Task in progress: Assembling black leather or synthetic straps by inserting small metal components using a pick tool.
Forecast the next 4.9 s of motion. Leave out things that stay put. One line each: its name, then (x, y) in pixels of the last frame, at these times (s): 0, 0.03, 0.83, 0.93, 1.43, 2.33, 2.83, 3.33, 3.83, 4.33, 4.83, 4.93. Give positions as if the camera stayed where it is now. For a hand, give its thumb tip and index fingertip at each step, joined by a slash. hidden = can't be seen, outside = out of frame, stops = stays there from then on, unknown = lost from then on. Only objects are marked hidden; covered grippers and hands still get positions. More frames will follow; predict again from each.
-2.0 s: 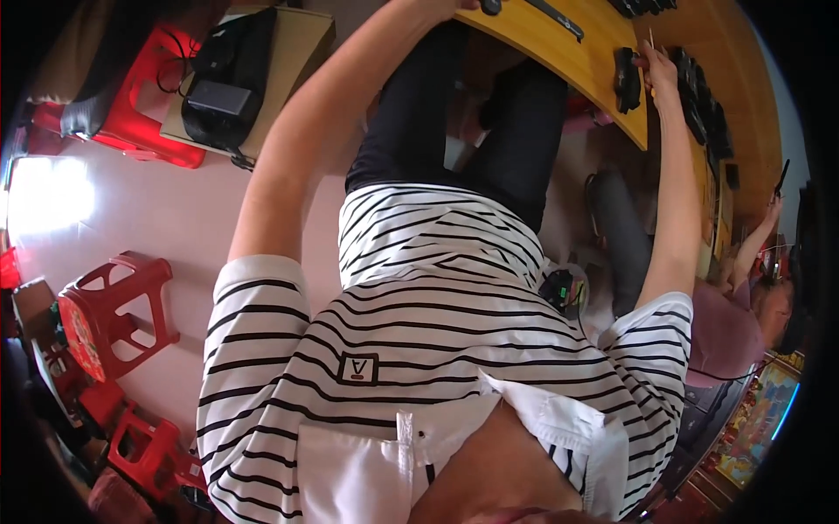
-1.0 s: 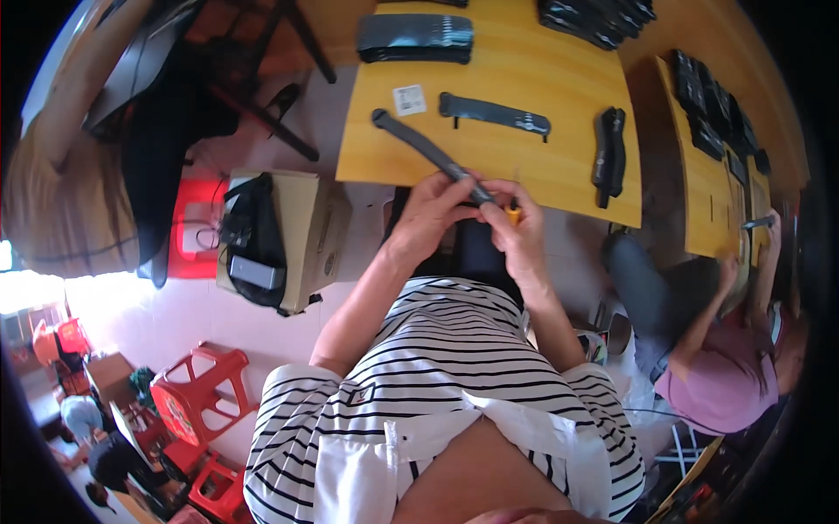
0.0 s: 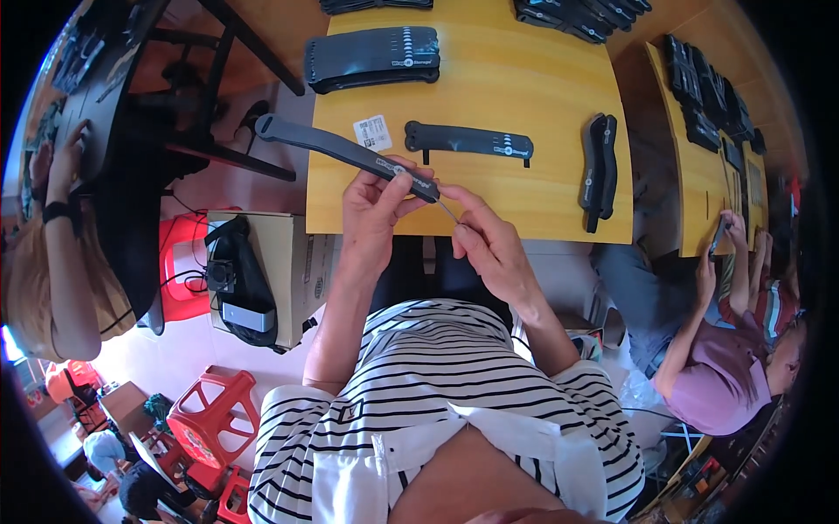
yellow-handled pick tool: (463, 228) (462, 227) (463, 231) (462, 233) (462, 223) (472, 219) (465, 236) (456, 229) (437, 235) (453, 231) (471, 248) (469, 242)
stack of black straps: (347, 152) (347, 152) (342, 159) (340, 161) (337, 189) (351, 160) (340, 170) (324, 229) (358, 285) (367, 301) (349, 167) (332, 187)
left hand: (404, 171)/(409, 162) (405, 172)/(409, 162) (412, 179)/(411, 163) (411, 181)/(411, 165) (422, 185)/(418, 168) (401, 174)/(410, 163) (400, 184)/(410, 172) (420, 202)/(415, 185) (431, 215)/(420, 191) (448, 225)/(439, 198) (411, 207)/(425, 197) (424, 213)/(429, 194)
right hand: (461, 228)/(445, 192) (459, 229)/(444, 191) (459, 233)/(446, 190) (459, 235)/(446, 192) (459, 228)/(448, 187) (472, 225)/(459, 181) (466, 238)/(449, 197) (455, 233)/(451, 188) (441, 235)/(440, 189) (457, 228)/(459, 187) (462, 246)/(448, 221) (459, 241)/(453, 211)

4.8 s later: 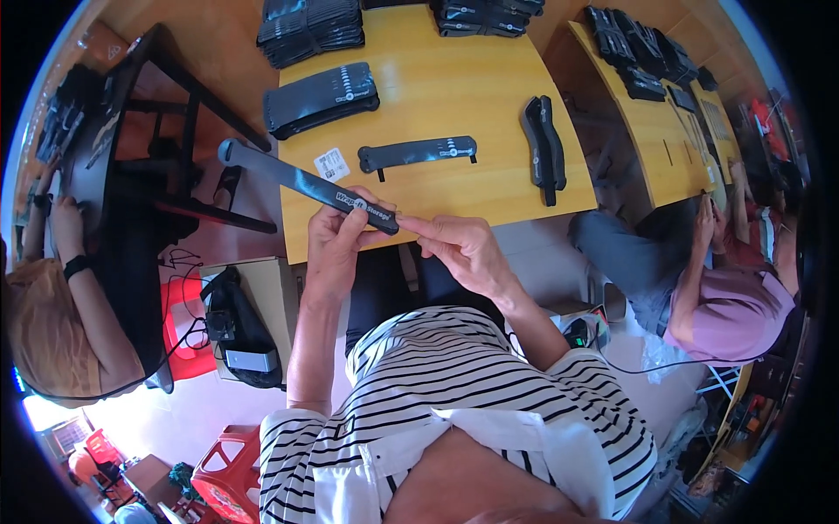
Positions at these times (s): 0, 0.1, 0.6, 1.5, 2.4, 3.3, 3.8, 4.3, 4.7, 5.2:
yellow-handled pick tool: (430, 236) (427, 230) (437, 225) (439, 249) (451, 247) (488, 241) (506, 238) (560, 52) (602, 80) (556, 143)
stack of black straps: (309, 185) (298, 204) (320, 167) (389, 174) (411, 180) (455, 238) (445, 223) (419, 185) (291, 187) (308, 187)
single black strap with logo: hidden hidden hidden hidden hidden hidden (484, 190) (524, 63) (557, 63) (521, 82)
left hand: (367, 208)/(378, 199) (380, 212)/(381, 195) (372, 192)/(384, 183) (389, 191)/(413, 206) (410, 226)/(409, 247) (447, 271)/(434, 300) (414, 237)/(413, 272) (333, 261)/(344, 295) (276, 242)/(297, 254) (308, 242)/(340, 267)
right hand: (423, 238)/(402, 215) (419, 234)/(405, 205) (432, 225)/(416, 204) (441, 245)/(413, 220) (449, 239)/(418, 215) (456, 278)/(470, 291) (511, 167)/(523, 201) (583, 22)/(584, 39) (603, 42)/(604, 63) (576, 109)/(571, 92)

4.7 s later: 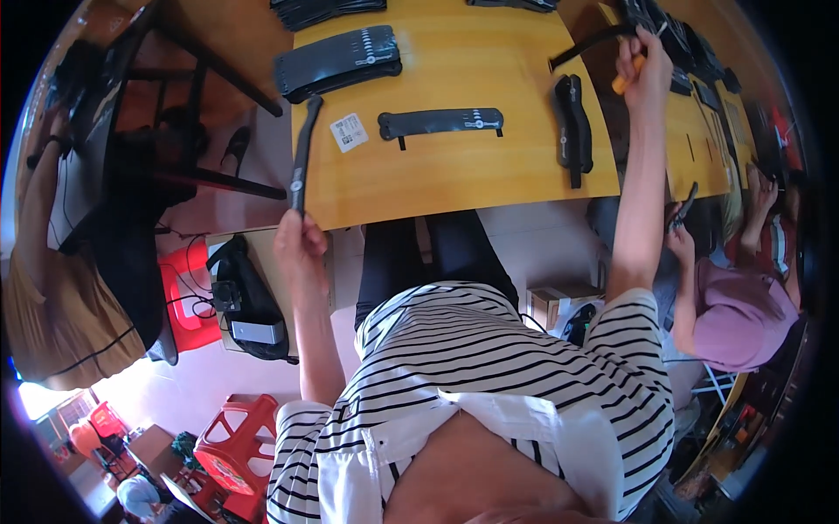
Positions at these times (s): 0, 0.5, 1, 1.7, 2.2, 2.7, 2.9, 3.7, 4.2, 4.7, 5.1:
yellow-handled pick tool: (636, 65) (587, 124) (520, 197) (525, 175) (522, 130) (522, 126) (522, 126) (520, 124) (516, 122) (516, 119) (518, 89)
stack of black straps: (303, 155) (320, 155) stops
single black strap with logo: (590, 42) (558, 56) (418, 192) (434, 162) (440, 129) stops
left hand: (286, 213)/(309, 226) (320, 213)/(353, 239) (401, 170)/(425, 171) (379, 164)/(384, 157) (388, 133)/(385, 131) (387, 131)/(383, 132) (386, 131)/(382, 131) (387, 131)/(381, 133) (388, 130)/(379, 133) (382, 129)/(369, 128) (399, 125)/(378, 100)
right hand: (639, 28)/(638, 49) (613, 92)/(609, 73) (507, 194)/(492, 187) (502, 158)/(499, 161) (500, 129)/(502, 132) (497, 127)/(502, 131) (497, 126)/(502, 131) (499, 126)/(504, 130) (497, 126)/(503, 131) (494, 125)/(501, 127) (509, 89)/(514, 91)

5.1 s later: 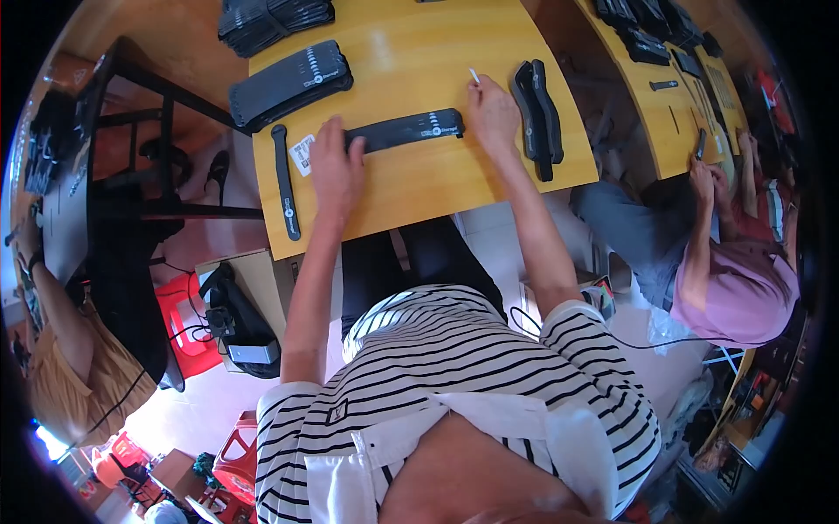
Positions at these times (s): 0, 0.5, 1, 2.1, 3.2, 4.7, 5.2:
yellow-handled pick tool: (478, 85) (442, 94) (446, 90) hidden (399, 241) (385, 257) (385, 229)
stack of black straps: (285, 182) (285, 182) (285, 182) (307, 170) (297, 199) (340, 316) (362, 319)
left hand: (358, 141)/(334, 118) (423, 151)/(389, 110) (376, 154)/(337, 123) (322, 207)/(336, 208) (322, 204)/(341, 189) (360, 232)/(345, 215) (369, 227)/(361, 212)
right hand: (469, 86)/(475, 87) (419, 94)/(429, 86) (427, 89)/(435, 83) (392, 155)/(389, 148) (401, 245)/(373, 212) (378, 240)/(364, 200) (381, 229)/(367, 191)

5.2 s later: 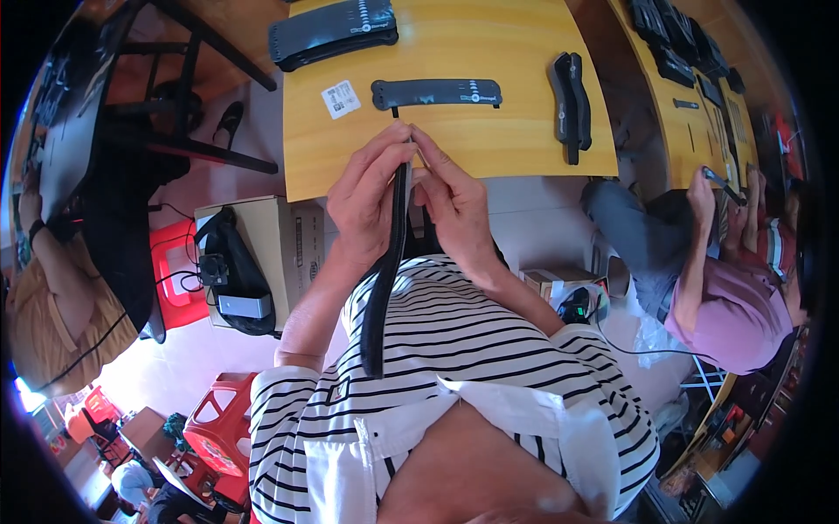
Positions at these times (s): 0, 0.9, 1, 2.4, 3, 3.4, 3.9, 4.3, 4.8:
yellow-handled pick tool: (422, 173) (427, 168) (426, 169) (435, 200) (432, 200) (472, 191) (511, 201) (581, 116) (634, 46)
stack of black straps: (388, 262) (287, 165) (286, 158) (353, 126) (365, 118) (395, 131) (469, 162) (474, 158) (310, 141)
single black strap with logo: hidden hidden hidden hidden hidden hidden hidden (550, 102) (624, 13)
left hand: (409, 166)/(407, 146) (384, 148)/(382, 131) (382, 147)/(382, 131) (381, 151)/(398, 171) (402, 193)/(404, 207) (412, 187)/(410, 215) (485, 186)/(472, 218) (425, 185)/(411, 217) (294, 196)/(306, 218)
right hand: (418, 173)/(411, 131) (420, 174)/(409, 136) (422, 174)/(410, 136) (434, 198)/(407, 174) (431, 207)/(404, 180) (442, 202)/(433, 186) (497, 183)/(508, 207) (594, 74)/(602, 98) (640, 17)/(641, 36)

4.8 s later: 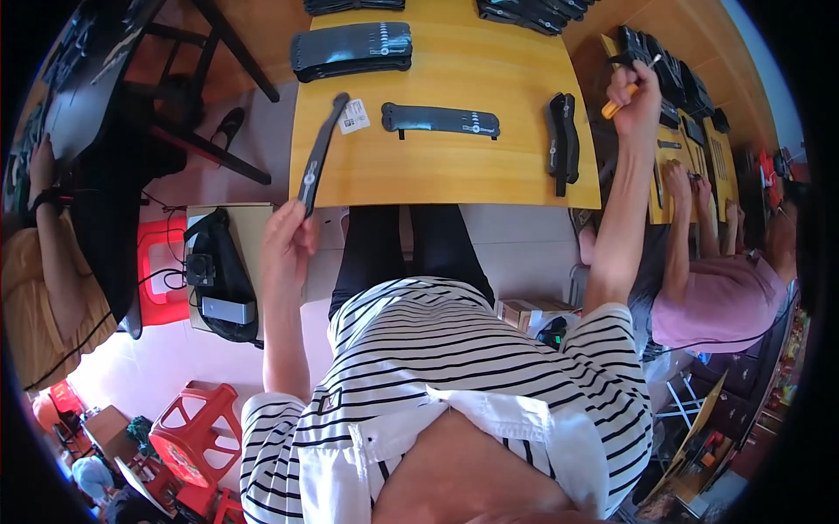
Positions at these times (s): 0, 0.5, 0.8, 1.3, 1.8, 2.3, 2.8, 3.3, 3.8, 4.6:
yellow-handled pick tool: (627, 90) (585, 128) (556, 153) (503, 198) (523, 171) (508, 169) (521, 162) (510, 138) stops
single black strap with logo: (621, 60) (539, 72) (408, 152) (421, 176) (432, 162) (432, 163) (435, 154) (438, 132) stops
left hand: (300, 203)/(309, 226) (326, 201)/(333, 238) (369, 195)/(380, 219) (398, 152)/(416, 159) (386, 150)/(389, 148) (394, 146)/(400, 142) (390, 149)/(396, 140) (389, 125)/(387, 121) stops
right hand: (636, 64)/(634, 82) (573, 119)/(574, 106) (511, 176)/(499, 155) (486, 177)/(476, 171) (499, 164)/(494, 163) (489, 158)/(484, 155) (500, 158)/(494, 162) (495, 137)/(498, 142) stops

